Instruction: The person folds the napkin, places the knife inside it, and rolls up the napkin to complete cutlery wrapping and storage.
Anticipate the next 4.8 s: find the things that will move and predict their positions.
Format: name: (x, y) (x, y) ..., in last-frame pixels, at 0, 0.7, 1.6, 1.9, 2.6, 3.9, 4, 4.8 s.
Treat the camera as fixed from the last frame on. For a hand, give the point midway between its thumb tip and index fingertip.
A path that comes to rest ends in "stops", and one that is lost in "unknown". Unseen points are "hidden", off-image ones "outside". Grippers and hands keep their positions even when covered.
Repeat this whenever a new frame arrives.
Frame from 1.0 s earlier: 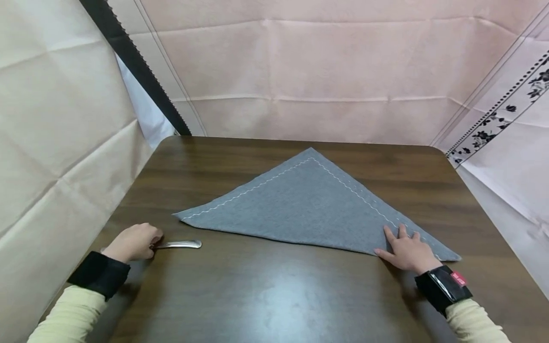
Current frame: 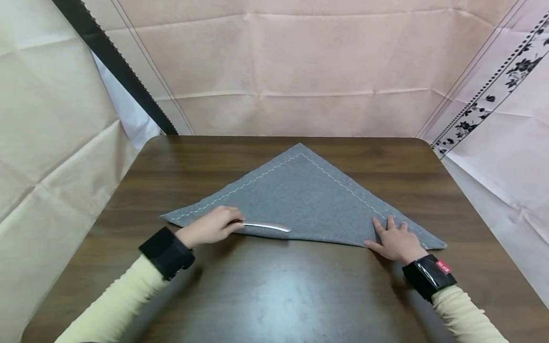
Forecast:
silver table knife: (244, 223) (287, 223) (295, 227) stops
left hand: (242, 226) (288, 226) (293, 236) (292, 239) (291, 239) (344, 220) (332, 214) (270, 206)
right hand: (367, 233) (367, 232) (372, 229) (413, 232) (424, 238) (359, 227) (362, 233) (338, 237)

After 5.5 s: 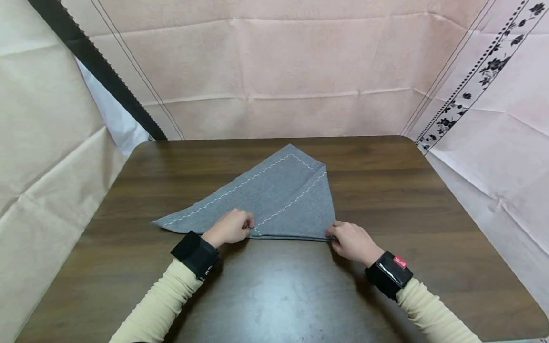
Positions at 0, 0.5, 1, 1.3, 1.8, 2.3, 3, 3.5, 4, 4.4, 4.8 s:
left hand: (247, 229) (227, 222) (160, 220) (164, 225) (174, 211) (213, 204) (223, 200) (225, 207) (251, 221) (254, 231) (254, 234)
right hand: (329, 240) (329, 243) (330, 243) (329, 243) (328, 242) (258, 216) (225, 204) (263, 192) (318, 208) (332, 226) (329, 240)

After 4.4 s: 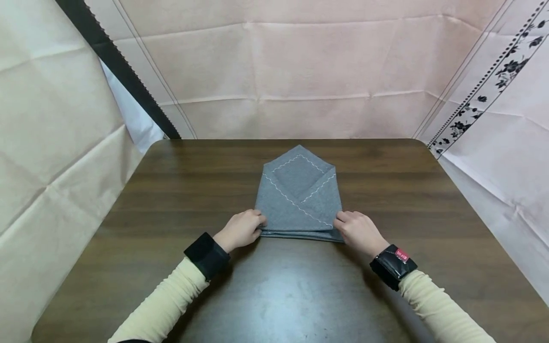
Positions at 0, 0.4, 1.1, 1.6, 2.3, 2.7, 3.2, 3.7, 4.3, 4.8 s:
gray cloth napkin with white stitching: (299, 197) (299, 197) (299, 196) (298, 194) (296, 199) (296, 198) (296, 199) (296, 198) (296, 207) (296, 211)
left hand: (260, 230) (261, 233) (264, 224) (260, 221) (258, 218) (259, 216) (270, 225) (267, 227) (267, 230) (262, 224)
right hand: (338, 227) (335, 241) (322, 237) (324, 229) (322, 221) (323, 219) (325, 220) (329, 231) (333, 237) (336, 226)

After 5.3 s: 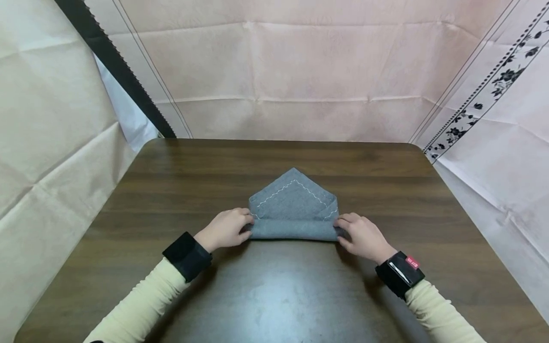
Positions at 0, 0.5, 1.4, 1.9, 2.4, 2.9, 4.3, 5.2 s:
left hand: (251, 229) (249, 230) (250, 213) (251, 211) (256, 225) (255, 229) (261, 212) unknown
right hand: (334, 231) (334, 233) (340, 219) (338, 216) (334, 226) (333, 235) (330, 216) unknown

